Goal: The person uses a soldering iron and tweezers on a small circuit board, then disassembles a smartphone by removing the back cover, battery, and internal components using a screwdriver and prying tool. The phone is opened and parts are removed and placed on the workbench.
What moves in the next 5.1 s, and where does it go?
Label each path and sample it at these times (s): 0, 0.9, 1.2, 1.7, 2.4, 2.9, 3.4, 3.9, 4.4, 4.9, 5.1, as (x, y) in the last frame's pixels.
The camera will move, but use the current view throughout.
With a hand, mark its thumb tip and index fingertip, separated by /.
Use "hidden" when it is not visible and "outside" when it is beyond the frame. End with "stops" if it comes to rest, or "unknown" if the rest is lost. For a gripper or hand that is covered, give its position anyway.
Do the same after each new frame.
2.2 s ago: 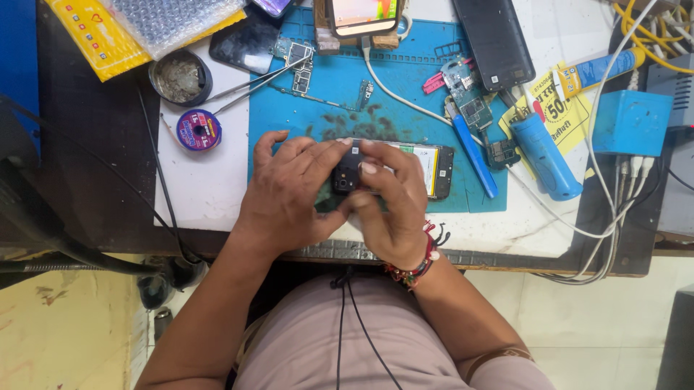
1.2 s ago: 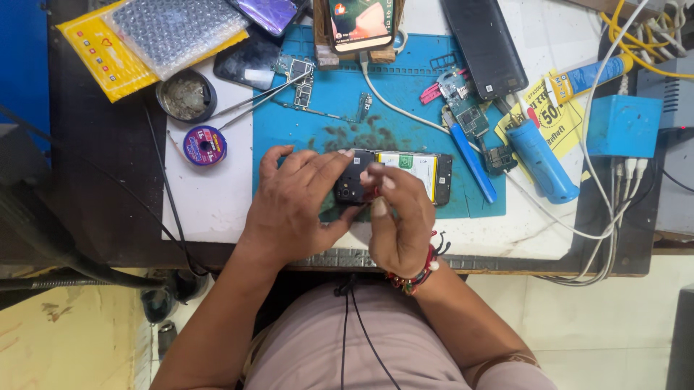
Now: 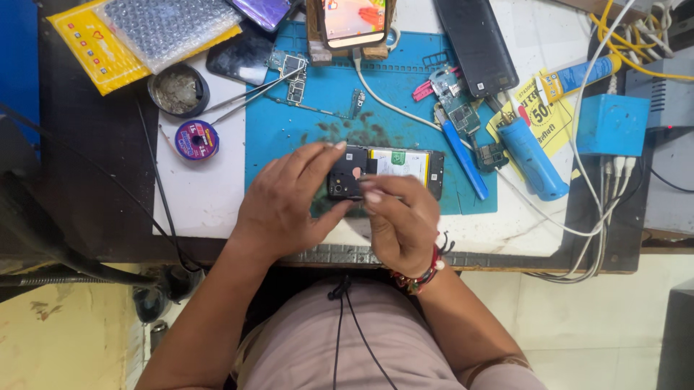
red screwdriver: (374, 188) (370, 179) (375, 184) (380, 180) (399, 165) (377, 171) (364, 165) (370, 160) stops
left hand: (344, 207)/(339, 146) (345, 205)/(338, 139) (344, 207)/(337, 139) (348, 208)/(341, 142) (346, 200)/(344, 190) stops
right hand: (367, 202)/(369, 194) (375, 189)/(376, 175) (382, 191)/(382, 175) (385, 191)/(402, 167) (407, 171)/(430, 155) (368, 174)/(373, 164) (367, 168)/(363, 154) (381, 164)/(378, 145) stops

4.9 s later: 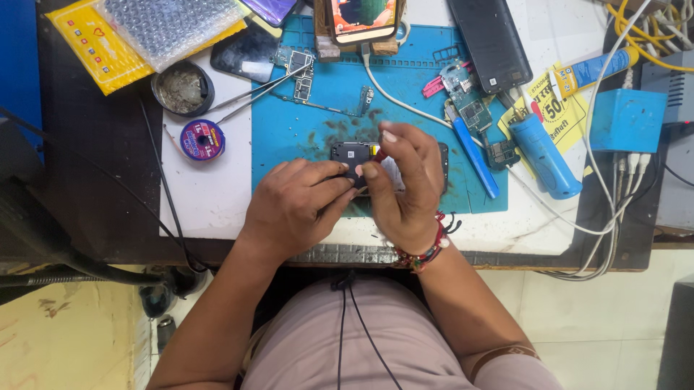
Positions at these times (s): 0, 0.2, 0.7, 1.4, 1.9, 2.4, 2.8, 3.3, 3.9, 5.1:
red screwdriver: (381, 155) (383, 154) (407, 150) (397, 173) (399, 164) (425, 157) (469, 133) (390, 159) (373, 138) (430, 106)
black motherboard cover: (350, 164) (350, 164) (350, 164) (350, 164) (351, 166) (371, 159) (446, 42) stops
left hand: (351, 196)/(349, 183) (351, 196)/(349, 184) (348, 188)/(350, 166) (346, 184)/(330, 120) (355, 201)/(345, 123) (359, 201)/(338, 119) (356, 200)/(339, 121) (356, 203)/(341, 123) (356, 202)/(342, 121) (358, 208)/(348, 134)
right hand: (385, 163)/(385, 140) (387, 160)/(388, 139) (419, 154)/(446, 129) (374, 176)/(389, 148) (363, 173)/(380, 146) (387, 163)/(401, 150) (443, 134)/(440, 127) (378, 169)/(378, 156) (367, 160)/(370, 143) (405, 167)/(405, 146)

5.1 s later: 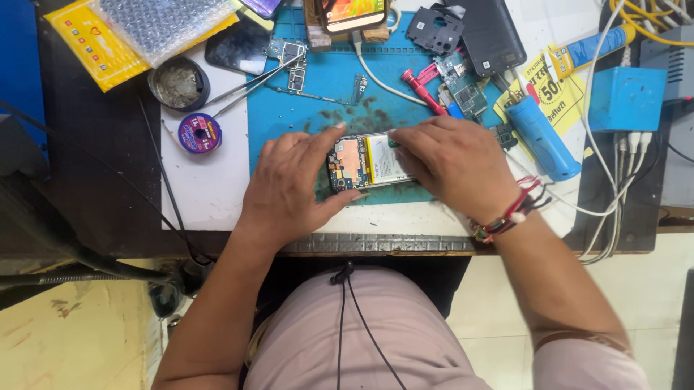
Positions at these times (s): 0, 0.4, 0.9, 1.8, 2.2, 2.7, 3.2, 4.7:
opened smartphone: (385, 159) (383, 159) (384, 161) (378, 179) (341, 181) (344, 173) (350, 172) (349, 178)
white and yellow phone battery: (393, 158) (393, 158) (393, 158) (368, 183) (359, 192) (361, 184) (377, 185) (374, 192)
tool drawer: hidden hidden hidden hidden hidden (452, 258) (514, 276) (504, 272)
left hand: (355, 199)/(341, 126) (354, 198)/(340, 128) (356, 198)/(342, 127) (374, 199)/(364, 161) (315, 155)/(360, 137) (297, 148)/(363, 132) (303, 148)/(368, 133) (305, 156)/(368, 139)
right hand: (400, 156)/(398, 136) (396, 150)/(395, 130) (388, 171)/(389, 138) (401, 204)/(400, 182) (399, 274)/(411, 265) (426, 266)/(440, 248) (431, 292)/(443, 301) (545, 270)/(561, 265)

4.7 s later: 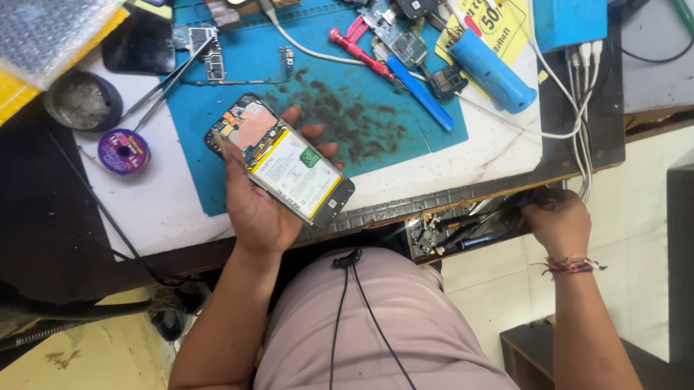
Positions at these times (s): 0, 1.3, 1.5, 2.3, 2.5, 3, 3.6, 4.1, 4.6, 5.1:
opened smartphone: (280, 160) (262, 168) (261, 168) (256, 169) (250, 174) (250, 170) (251, 176) (248, 173) (256, 183) (257, 186)
metal prying tool: hidden (380, 245) (374, 244) (362, 237) (353, 278) (373, 269) (368, 270) (365, 269) (420, 204) (417, 211)
white and yellow phone battery: (294, 172) (274, 182) (275, 180) (271, 178) (267, 181) (269, 175) (270, 177) (267, 175) (272, 197) (274, 198)
left hand: (220, 147)/(293, 112) (182, 169)/(282, 120) (183, 171)/(280, 120) (183, 185)/(266, 121) (185, 199)/(248, 129) (192, 200)/(240, 129) (194, 207)/(233, 139) (187, 207)/(234, 136) (159, 205)/(272, 141) (163, 209)/(279, 149)
right hand: (530, 207)/(546, 198) (332, 242)/(331, 228) (327, 241)/(326, 225) (317, 237)/(312, 222) (320, 249)/(310, 234) (338, 232)/(326, 225) (332, 229)/(325, 223) (333, 230)/(323, 227) (374, 200)/(376, 192) (366, 199)/(372, 193)

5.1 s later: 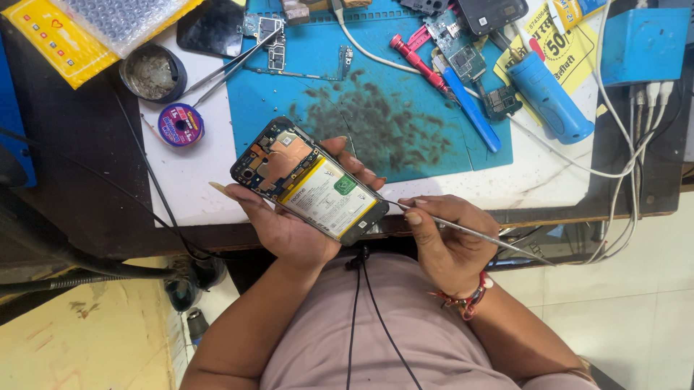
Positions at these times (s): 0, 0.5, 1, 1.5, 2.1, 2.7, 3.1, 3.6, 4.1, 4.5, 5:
opened smartphone: (310, 182) (311, 182) (321, 181) (313, 178) (315, 179) (318, 180) (328, 179) (336, 158) (335, 154) (328, 150) (332, 146)
metal prying tool: (464, 230) (457, 196) (457, 175) (456, 232) (455, 248) (457, 178) (459, 187) (480, 190) (471, 253) (456, 245) (452, 242)
white and yellow phone battery: (327, 196) (329, 197) (332, 198) (327, 193) (331, 192) (331, 198) (338, 195) (346, 171) (345, 172) (340, 169) (338, 163)
left hand: (221, 191)/(337, 149) (231, 195)/(342, 146) (245, 167)/(351, 151) (234, 173)/(337, 142) (237, 185)/(338, 148) (241, 171)/(344, 148) (252, 155)/(356, 146) (364, 162)/(314, 116) (391, 206)/(319, 124) (387, 199)/(316, 124) (376, 202)/(328, 124)
right hand: (413, 210)/(420, 205) (406, 192)/(407, 192) (406, 190)/(404, 193) (413, 213)/(419, 207) (398, 212)/(408, 205) (408, 187)/(403, 186) (410, 194)/(404, 197) (420, 187)/(417, 179) (394, 228)/(400, 208) (398, 218)/(404, 201) (390, 223)/(391, 205)

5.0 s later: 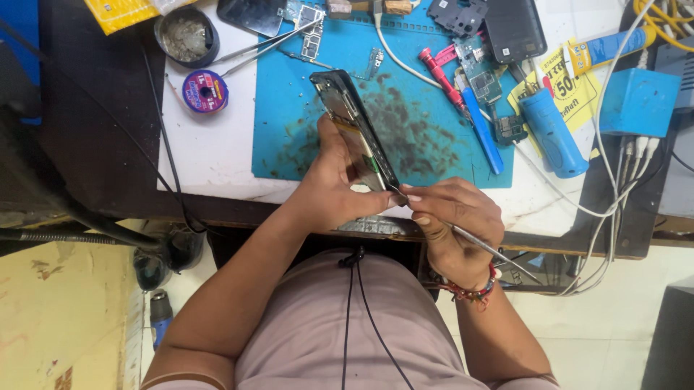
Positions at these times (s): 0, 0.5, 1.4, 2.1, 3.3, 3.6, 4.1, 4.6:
opened smartphone: (358, 138) (361, 134) (368, 135) (370, 138) (383, 150) (384, 151) (423, 150) (421, 158)
metal prying tool: (468, 236) (455, 245) (470, 190) (460, 212) (409, 195) (406, 215) hidden hidden
white and yellow phone battery: (361, 155) (361, 150) (370, 153) (371, 155) (374, 173) (370, 171) (403, 162) (403, 162)
left hand: (391, 197)/(357, 118) (391, 197)/(358, 111) (406, 187)/(367, 125) (415, 190)/(363, 121) (392, 221)/(372, 121) (379, 210)/(375, 126) (386, 204)/(379, 117) (384, 189)/(390, 142)
right hand: (411, 212)/(413, 197) (407, 213)/(412, 200) (431, 175)/(428, 166) (418, 176)/(420, 166) (396, 182)/(404, 177) (391, 181)/(400, 177) (412, 186)/(411, 181) (409, 174)/(400, 166)

